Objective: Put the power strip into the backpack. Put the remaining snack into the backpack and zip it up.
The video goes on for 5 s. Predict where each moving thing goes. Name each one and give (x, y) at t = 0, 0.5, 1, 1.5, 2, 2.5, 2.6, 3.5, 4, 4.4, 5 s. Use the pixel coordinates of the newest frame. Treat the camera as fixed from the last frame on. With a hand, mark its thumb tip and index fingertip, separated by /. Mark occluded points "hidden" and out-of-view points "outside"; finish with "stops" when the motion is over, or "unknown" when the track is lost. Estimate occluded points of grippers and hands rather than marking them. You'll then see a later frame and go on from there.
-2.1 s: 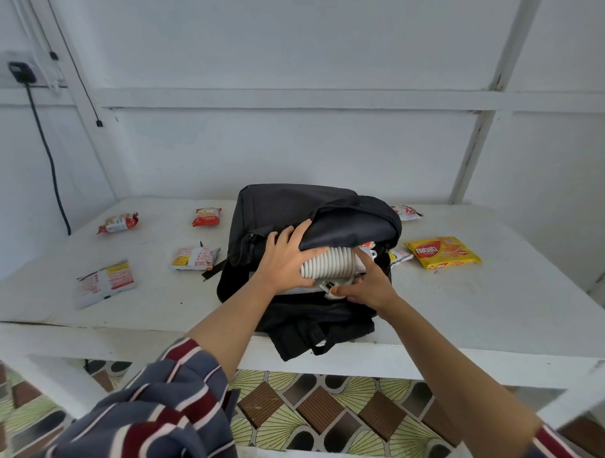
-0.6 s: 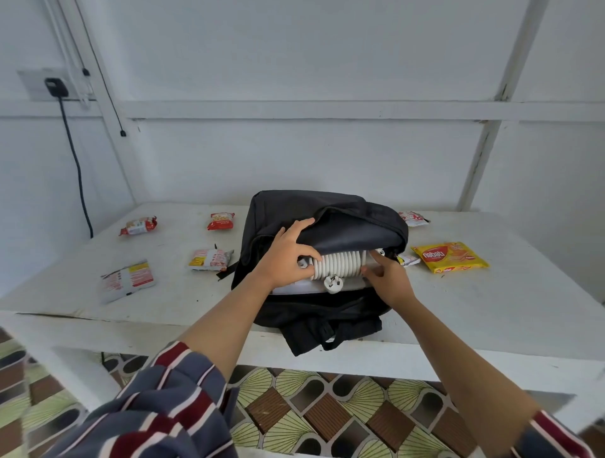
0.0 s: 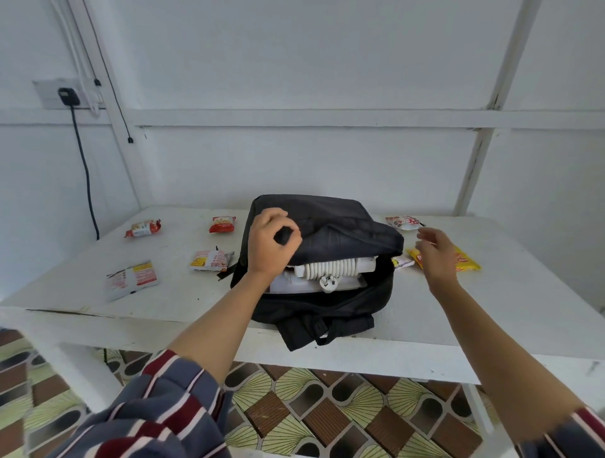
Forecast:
black backpack: (317, 251) (314, 258) (314, 258) (323, 261) (323, 261) (323, 261) (323, 261) (323, 261) (323, 261) (323, 261) (321, 266)
white, pink and yellow snack packet: (131, 280) (131, 280) (131, 280) (131, 280) (136, 277) (141, 275) (142, 273) (257, 218) (315, 221) (309, 221) (297, 215)
white, pink and yellow snack packet: (212, 261) (212, 261) (212, 261) (212, 261) (212, 261) (208, 261) (208, 262) (304, 215) (353, 222) (350, 224) (344, 237)
left hand: (296, 229)/(296, 228) (300, 280)/(301, 276) (289, 294)/(291, 283) (223, 260)/(223, 250) (159, 276)/(157, 254) (155, 289)/(155, 262) (157, 287)/(158, 261) (277, 235)/(277, 203) (324, 241)/(322, 209) (317, 236)/(312, 222) (300, 259)/(314, 256)
right hand: (420, 245)/(416, 231) (370, 272)/(364, 259) (350, 275)/(343, 258) (264, 245)/(260, 224) (190, 271)/(188, 249) (209, 271)/(199, 254) (208, 270)/(199, 255) (304, 230)/(294, 208) (358, 237)/(344, 216) (354, 238)/(341, 219) (346, 253)/(340, 228)

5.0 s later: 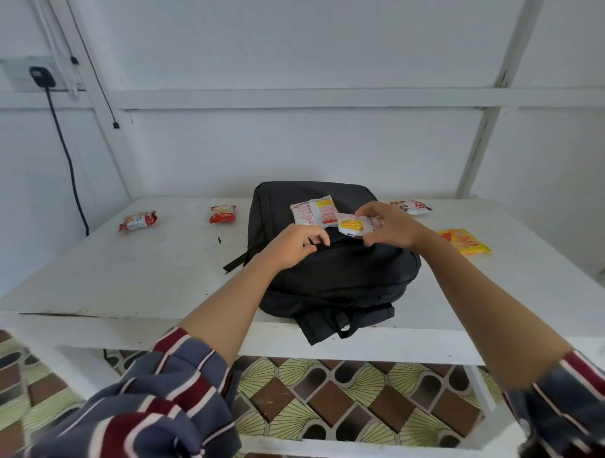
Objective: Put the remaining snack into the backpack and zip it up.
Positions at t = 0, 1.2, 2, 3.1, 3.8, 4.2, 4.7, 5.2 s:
white, pink and yellow snack packet: (314, 212) (314, 212) (314, 212) (314, 212) (314, 212) (307, 206) (345, 188) (332, 240)
white, pink and yellow snack packet: (359, 225) (340, 248) (329, 225) hidden hidden hidden hidden hidden
left hand: (314, 249)/(328, 246) (306, 218)/(320, 214) (308, 216)/(322, 212) (305, 213)/(318, 208) (305, 222)/(320, 219) (316, 244)/(324, 237) (306, 232)/(320, 232) (306, 214)/(321, 205)
right hand: (364, 242)/(355, 216) (344, 260)/(337, 230) (336, 247)/(325, 234) (330, 248)/(315, 227) (346, 223)/(334, 216) (310, 222)/(305, 202) (354, 193)/(347, 184) (348, 245)/(333, 235)

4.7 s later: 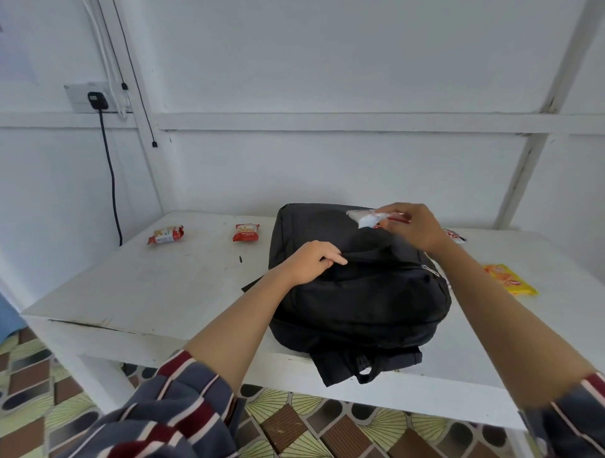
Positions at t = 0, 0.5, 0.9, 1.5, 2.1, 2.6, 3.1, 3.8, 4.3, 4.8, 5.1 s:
black backpack: (356, 281) (353, 283) (351, 282) (348, 280) (351, 281) (349, 281) (348, 283) (355, 265) stops
white, pink and yellow snack packet: (372, 218) (354, 272) (353, 268) (344, 253) (345, 238) (347, 232) (342, 233) hidden hidden hidden hidden
left hand: (328, 260)/(343, 260) (330, 241)/(346, 232) (331, 229)/(345, 221) (331, 230)/(345, 218) (328, 229)/(345, 219) (330, 228)/(344, 219) (328, 231)/(343, 222) (330, 256)/(331, 256) (223, 239)/(225, 239) (186, 231)/(187, 224) (186, 231)/(186, 213)
right hand: (381, 222)/(374, 211) (372, 278)/(357, 266) (372, 280)/(362, 261) (353, 283)/(342, 265) (337, 273)/(328, 273) (338, 267)/(325, 255) (330, 268)/(315, 255) (341, 239)/(331, 228) (246, 230)/(240, 215) (224, 226)/(223, 212) (233, 231)/(235, 215)

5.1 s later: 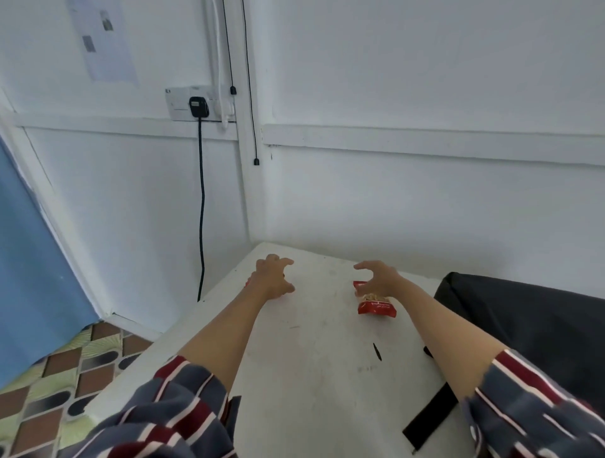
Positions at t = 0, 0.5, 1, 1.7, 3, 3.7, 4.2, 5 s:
black backpack: (534, 345) (534, 345) (534, 345) (534, 345) (534, 345) (528, 396) (533, 401) (541, 407)
small red snack packet: (375, 301) (370, 303) (371, 326) outside outside outside outside outside
red and light blue snack packet: (268, 284) (281, 284) (296, 298) (511, 292) outside stops
left hand: (293, 288)/(291, 259) (285, 302)/(287, 272) (303, 319)/(302, 282) (532, 322)/(513, 260) outside outside outside outside
right hand: (355, 294)/(354, 268) (342, 314)/(351, 281) (347, 339)/(346, 300) (570, 325)/(562, 273) outside outside outside outside

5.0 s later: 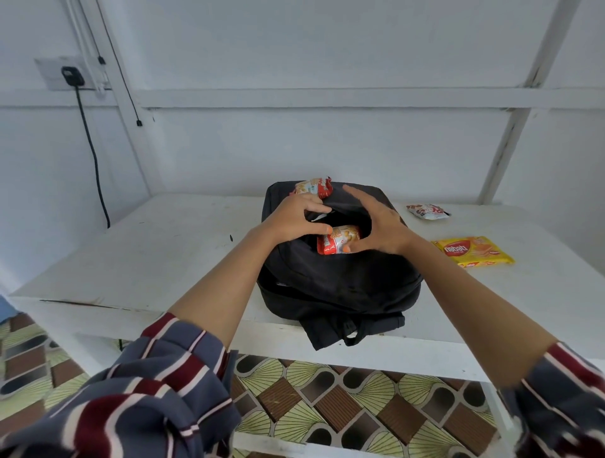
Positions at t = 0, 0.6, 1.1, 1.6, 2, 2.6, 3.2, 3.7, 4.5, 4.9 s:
small red snack packet: (338, 240) (336, 227) (332, 220) (330, 218) (329, 219) (329, 221) (329, 221) (329, 221) hidden hidden
red and light blue snack packet: (312, 188) (312, 188) (312, 188) (312, 188) (312, 188) (310, 187) (322, 180) (345, 233) (328, 227) (332, 225)
left hand: (329, 227)/(331, 208) (327, 234)/(330, 206) (328, 233)/(329, 203) (328, 234)/(330, 203) (327, 236)/(331, 211) (312, 233)/(325, 217) (305, 219)/(325, 218) (306, 212)/(321, 205) stops
right hand: (342, 247)/(343, 189) (344, 242)/(340, 227) (335, 247)/(329, 227) (335, 237)/(330, 222) (339, 247)/(329, 228) (309, 191)/(307, 169) (326, 186)/(320, 169) (360, 235)/(351, 221) (334, 227)/(334, 212) (342, 226)/(339, 211)

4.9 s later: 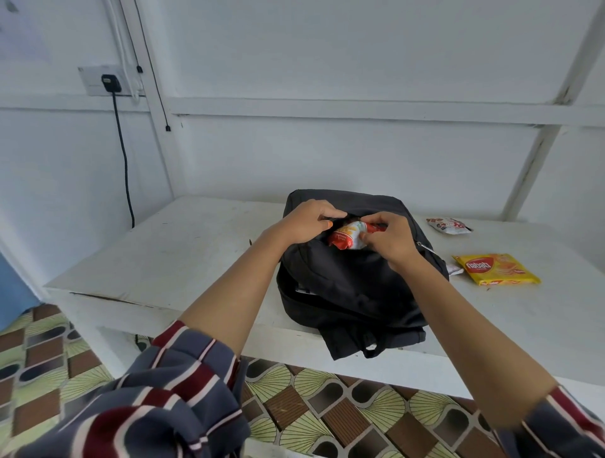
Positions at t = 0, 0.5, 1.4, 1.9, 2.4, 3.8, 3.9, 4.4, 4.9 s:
black backpack: (357, 266) (359, 267) (358, 266) (358, 267) (356, 268) (334, 258) stops
red and light blue snack packet: (354, 235) (342, 235) (340, 221) (338, 220) hidden hidden hidden hidden hidden
white snack packet with red print: (449, 226) (449, 226) (449, 226) (449, 226) (449, 226) (449, 226) (449, 226) (449, 226) (456, 236)
white and yellow snack packet: (455, 269) (455, 269) (455, 269) (455, 269) (455, 269) (455, 269) (455, 269) (450, 258) (453, 252)
left hand: (327, 223)/(343, 214) (328, 219)/(343, 211) (327, 219)/(342, 210) (327, 222)/(343, 213) (331, 221)/(348, 221) (464, 272)/(458, 237) (463, 276)/(454, 238) (447, 270)/(442, 231) (448, 268)/(441, 229)
right hand: (364, 237)/(362, 222) (347, 235)/(349, 221) (326, 242)/(315, 239) (322, 242)/(314, 247) (335, 244)/(319, 237) (475, 241)/(468, 223) (468, 242)/(463, 221) (454, 242)/(450, 219) (453, 242)/(449, 227)

